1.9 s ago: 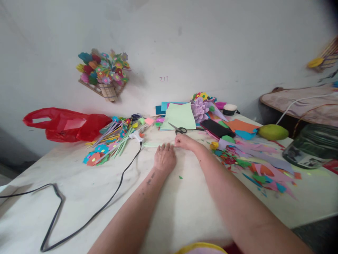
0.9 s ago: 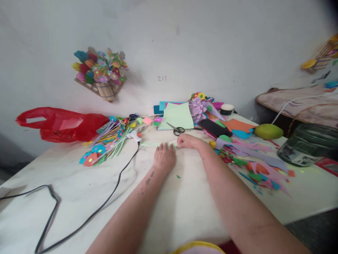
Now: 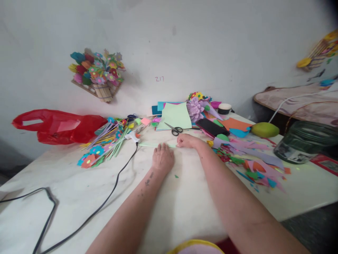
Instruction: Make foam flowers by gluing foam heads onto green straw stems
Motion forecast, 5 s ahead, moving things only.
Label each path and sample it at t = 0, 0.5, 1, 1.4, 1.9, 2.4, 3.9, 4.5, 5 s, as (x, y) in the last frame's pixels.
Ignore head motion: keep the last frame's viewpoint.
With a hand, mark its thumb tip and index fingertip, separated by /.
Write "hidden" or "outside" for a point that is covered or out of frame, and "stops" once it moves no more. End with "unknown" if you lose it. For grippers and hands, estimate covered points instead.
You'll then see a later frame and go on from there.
light green paper strip: (157, 145) (158, 146) (158, 146) (158, 146) (158, 145) (158, 146) (163, 146) stops
left hand: (172, 152)/(168, 145) (173, 151)/(173, 146) (177, 153)/(176, 146) (183, 157)/(176, 147) (183, 156)/(172, 146) (180, 155)/(165, 146) (158, 148)/(161, 144) (160, 148)/(162, 147) (161, 149)/(163, 148)
right hand: (178, 147)/(180, 148) (178, 147)/(180, 148) (178, 145)/(177, 143) (180, 139)/(174, 137) (175, 141)/(171, 140) (174, 143)/(171, 143) (170, 145)/(170, 147) stops

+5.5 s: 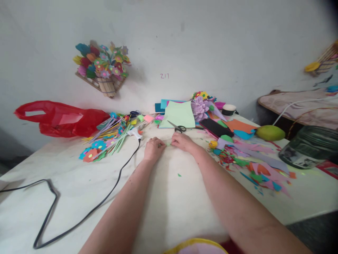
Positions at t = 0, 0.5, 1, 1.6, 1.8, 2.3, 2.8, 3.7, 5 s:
light green paper strip: (167, 145) (167, 145) (166, 145) (170, 144) (171, 144) (171, 144) (168, 144) (155, 148) (155, 148)
left hand: (164, 146)/(164, 146) (163, 144)/(161, 146) (162, 144)/(159, 146) (170, 149)/(172, 147) (173, 152)/(172, 145) (174, 151)/(170, 147) (174, 151)/(169, 147) (148, 145)/(148, 146) (150, 149)/(147, 149)
right hand: (172, 143)/(173, 144) (171, 143)/(175, 144) (170, 143)/(175, 145) (171, 143)/(174, 143) (171, 143)/(174, 143) (171, 143)/(174, 144) (168, 140)/(164, 139) (162, 146)/(162, 146) (159, 146)/(164, 148)

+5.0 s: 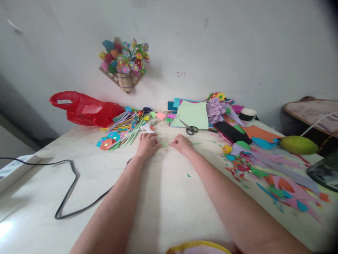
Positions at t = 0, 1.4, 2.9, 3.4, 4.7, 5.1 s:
light green paper strip: (166, 145) (164, 145) (166, 144) (166, 144) (177, 144) (178, 143)
left hand: (160, 145)/(158, 145) (159, 144)/(157, 146) (159, 143)/(157, 135) (159, 142)/(156, 135) (184, 153)/(179, 143) (185, 153)/(182, 144)
right hand: (170, 143)/(174, 146) (167, 144)/(173, 145) (172, 143)/(175, 143) (177, 143)/(180, 143) (184, 143)/(185, 144) (189, 142)/(190, 144)

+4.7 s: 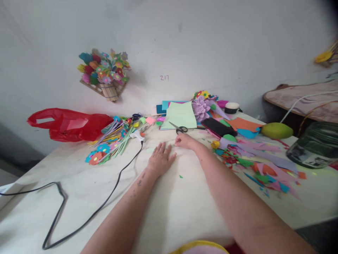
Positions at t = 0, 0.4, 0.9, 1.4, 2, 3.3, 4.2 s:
right hand: (175, 145)/(176, 146) (180, 143)/(181, 145) (182, 144)/(182, 145) (182, 143)/(184, 143) (183, 143)/(188, 144) unknown

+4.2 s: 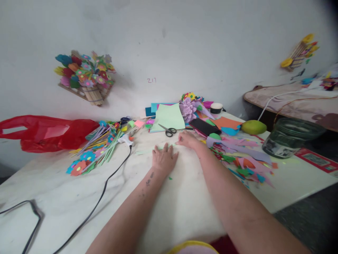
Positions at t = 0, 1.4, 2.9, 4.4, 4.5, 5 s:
light green paper strip: (161, 150) (164, 148) (149, 140) (149, 140) stops
left hand: (178, 153)/(173, 147) (162, 148)/(160, 145) (152, 139)/(154, 146) (156, 144)/(157, 145) stops
right hand: (176, 143)/(180, 141) (175, 142)/(172, 136) (159, 143)/(160, 148) (159, 144)/(161, 145) (159, 144)/(161, 146) (159, 144)/(159, 142)

